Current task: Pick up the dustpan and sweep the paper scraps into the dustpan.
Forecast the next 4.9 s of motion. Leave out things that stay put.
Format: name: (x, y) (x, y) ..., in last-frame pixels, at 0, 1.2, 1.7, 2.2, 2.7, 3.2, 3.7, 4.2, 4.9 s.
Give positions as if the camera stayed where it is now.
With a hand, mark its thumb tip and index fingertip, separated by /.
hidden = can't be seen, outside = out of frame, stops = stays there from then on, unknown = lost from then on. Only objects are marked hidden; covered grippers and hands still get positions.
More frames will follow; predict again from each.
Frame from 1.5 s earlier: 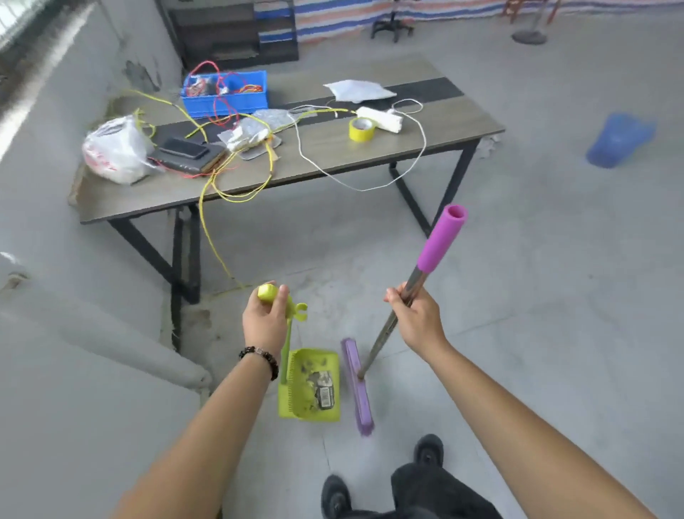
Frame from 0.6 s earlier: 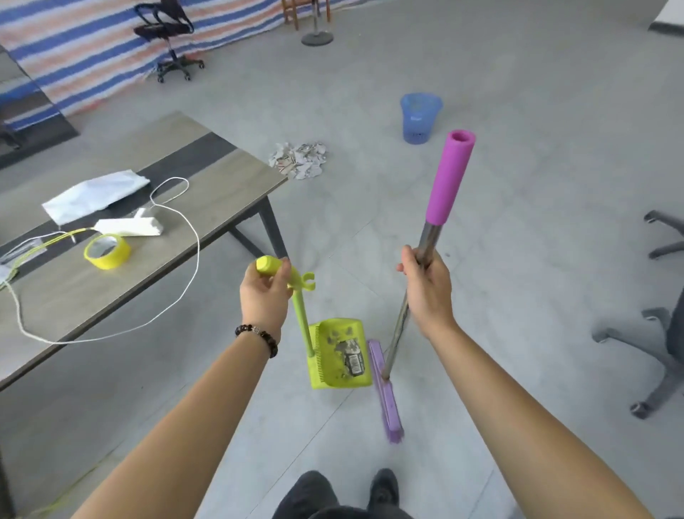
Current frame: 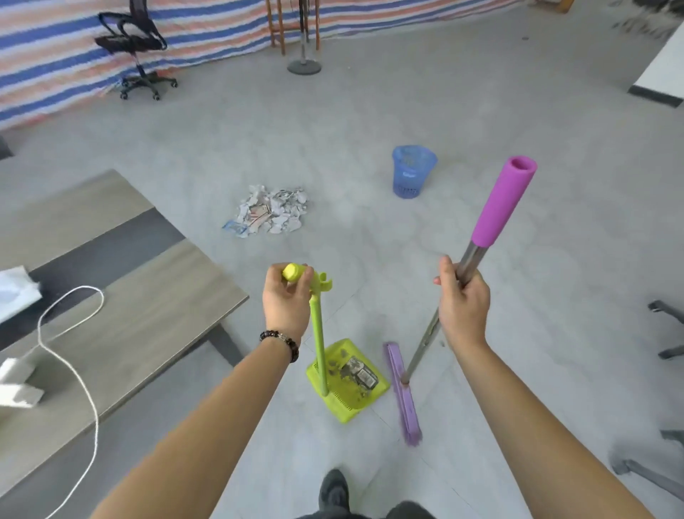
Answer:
lime green long-handled dustpan: (346, 379) (294, 130) (308, 108) (311, 118) (307, 119) (306, 121) (308, 122) (308, 124) (306, 130)
purple broom with metal handle: (404, 390) (323, 111) (326, 81) (319, 88) (314, 88) (310, 108) (314, 99) (319, 106) (306, 96)
pile of paper scraps: (270, 211) (270, 211) (270, 211) (270, 211) (270, 211) (270, 211) (289, 105) stops
left hand: (309, 270)/(301, 272) (280, 107)/(275, 110) (289, 100)/(284, 101) (293, 119)/(291, 121) (292, 122)/(290, 122) (292, 124)/(291, 125) (290, 121)/(288, 124) (291, 123)/(289, 125) (291, 132)/(291, 136)
right hand: (446, 259)/(441, 282) (330, 72)/(338, 81) (314, 49)/(320, 60) (329, 91)/(324, 89) (333, 99)/(333, 95) (341, 124)/(339, 129) (352, 106)/(351, 100) (341, 125)/(340, 117) (332, 109)/(333, 105)

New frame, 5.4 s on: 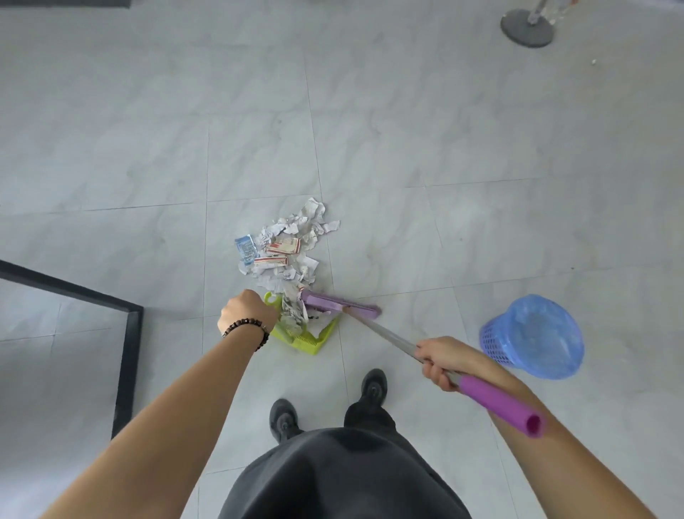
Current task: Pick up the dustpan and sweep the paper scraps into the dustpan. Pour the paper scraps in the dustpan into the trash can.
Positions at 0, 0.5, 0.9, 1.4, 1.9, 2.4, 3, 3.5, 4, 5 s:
lime green long-handled dustpan: (305, 324) (307, 323) (309, 333) (293, 345) (457, 392) outside outside outside outside outside
purple broom with metal handle: (342, 306) (364, 265) (339, 312) (366, 330) (530, 421) outside outside outside outside outside
pile of paper scraps: (286, 261) (292, 264) (287, 263) (289, 248) stops
left hand: (273, 302)/(260, 316) (263, 316)/(257, 327) (287, 317)/(287, 326) (323, 358)/(320, 358) (460, 441)/(456, 438) outside outside (600, 517)/(600, 516) (572, 501)/(562, 488) (580, 518)/outside
right hand: (420, 360)/(419, 357) (386, 349)/(380, 351) (402, 361)/(406, 363) (414, 420)/(419, 431) outside outside outside outside outside outside

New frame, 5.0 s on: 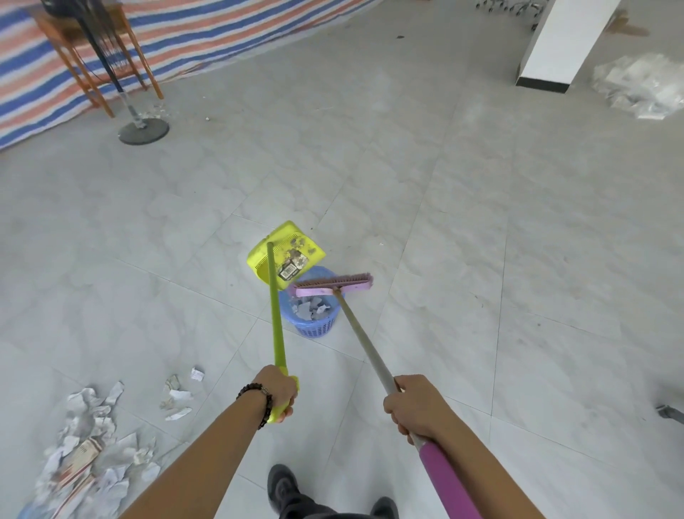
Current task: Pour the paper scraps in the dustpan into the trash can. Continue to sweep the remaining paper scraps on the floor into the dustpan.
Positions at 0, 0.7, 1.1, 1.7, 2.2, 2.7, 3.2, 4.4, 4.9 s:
lime green long-handled dustpan: (285, 255) (252, 249) (150, 369) (178, 343) (188, 314) (97, 328) outside (15, 515) (27, 509)
purple broom with metal handle: (333, 286) (335, 296) (275, 296) (281, 313) (259, 287) (132, 271) outside (6, 397) (37, 368)
pile of paper scraps: (92, 455) (92, 455) (92, 455) (92, 455) (92, 455) (92, 455) (92, 455) (22, 443) (12, 468)
left hand: (287, 394)/(291, 392) (303, 381)/(302, 383) (235, 422)/(232, 426) (229, 386)/(224, 388) (230, 372)/(222, 373) (152, 382)/(143, 387) (49, 462)/(37, 467) (47, 513)/(40, 517) (72, 502)/(59, 507)
right hand: (395, 407)/(391, 403) (381, 410)/(379, 406) (348, 422)/(345, 420) (321, 419)/(316, 419) (286, 430)/(283, 428) (205, 397)/(212, 393) (104, 388)/(100, 391) (142, 356)/(139, 365) (146, 362)/(154, 364)

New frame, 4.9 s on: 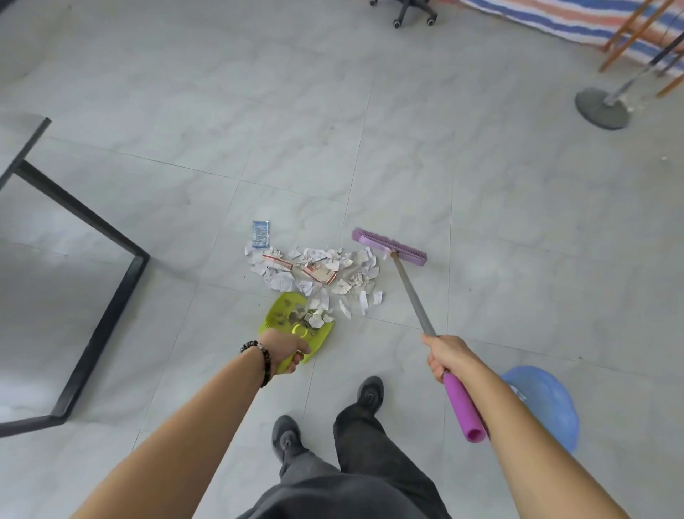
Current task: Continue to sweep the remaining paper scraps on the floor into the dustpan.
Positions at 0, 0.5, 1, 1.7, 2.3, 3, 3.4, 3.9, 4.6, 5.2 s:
lime green long-handled dustpan: (296, 325) (330, 294) (339, 289) (324, 329) (334, 338) (317, 349) (315, 351) (314, 341) (319, 347) (320, 351)
purple broom with metal handle: (390, 247) (413, 231) (398, 256) (385, 265) (359, 309) (355, 289) (333, 316) (346, 264) (358, 290) (351, 329)
pile of paper scraps: (314, 275) (321, 269) (314, 267) (307, 277) (302, 274) (291, 282) stops
left hand: (305, 357)/(302, 353) (295, 306)/(296, 304) (298, 291)/(300, 289) (284, 320)/(287, 319) (298, 324)/(299, 320) (271, 354)/(273, 343) (273, 346)/(278, 342) (269, 353)/(275, 348) (274, 348)/(276, 344) (290, 340)/(279, 353)
right hand: (423, 341)/(424, 352) (424, 301)/(417, 305) (418, 366)/(406, 360) (430, 336)/(435, 341) (421, 375)/(435, 381) (393, 367)/(395, 379) (439, 358)/(442, 362) (385, 351)/(381, 350) (426, 351)/(424, 353) (403, 396)/(403, 403)

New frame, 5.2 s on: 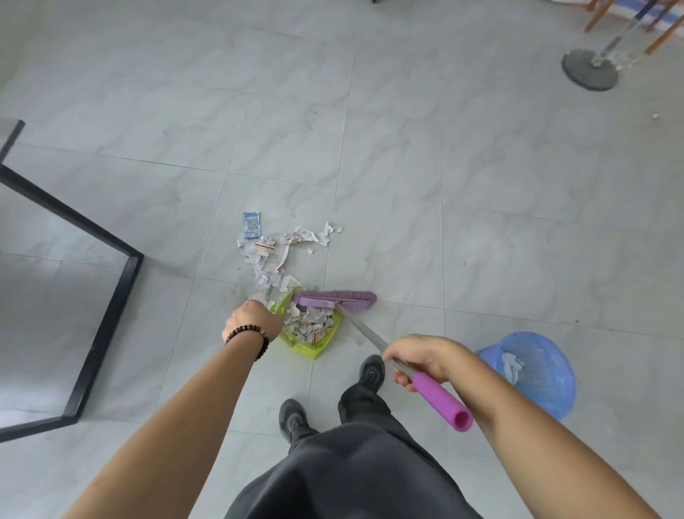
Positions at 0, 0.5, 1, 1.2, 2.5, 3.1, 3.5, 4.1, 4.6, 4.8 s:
lime green long-handled dustpan: (307, 324) (301, 333) (344, 331) (408, 343) outside outside outside outside outside outside
purple broom with metal handle: (335, 300) (332, 317) (384, 331) (474, 339) outside outside outside outside outside outside
left hand: (277, 315)/(267, 329) (314, 339)/(314, 346) (358, 407)/(359, 399) (415, 442)/(410, 424) outside outside outside outside outside outside
right hand: (388, 359)/(389, 366) (377, 385)/(376, 393) (431, 446)/(438, 454) (498, 477)/(519, 498) outside outside outside outside outside outside

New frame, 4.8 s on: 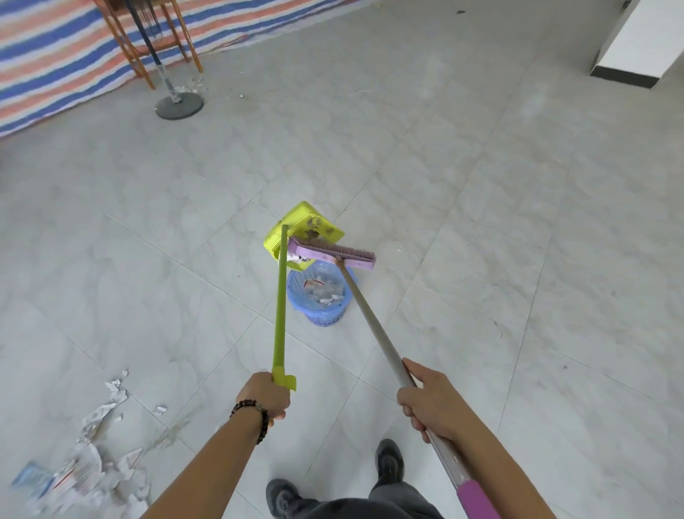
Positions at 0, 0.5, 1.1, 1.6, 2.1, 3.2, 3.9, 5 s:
lime green long-handled dustpan: (301, 233) (301, 224) (308, 229) (306, 247) (307, 235) (298, 252) (49, 451) outside
purple broom with metal handle: (333, 254) (357, 284) (342, 249) (346, 261) (389, 273) (352, 247) (83, 397) outside
left hand: (283, 393)/(286, 392) (281, 383)/(282, 387) (308, 392)/(310, 384) (324, 377)/(320, 370) (320, 346)/(319, 344) (317, 346)/(317, 345) (100, 506)/(97, 514) outside
right hand: (403, 395)/(392, 362) (424, 403)/(413, 372) (414, 373)/(401, 361) (424, 372)/(407, 348) (452, 372)/(445, 370) (436, 358)/(424, 348) (210, 422)/(203, 422) outside

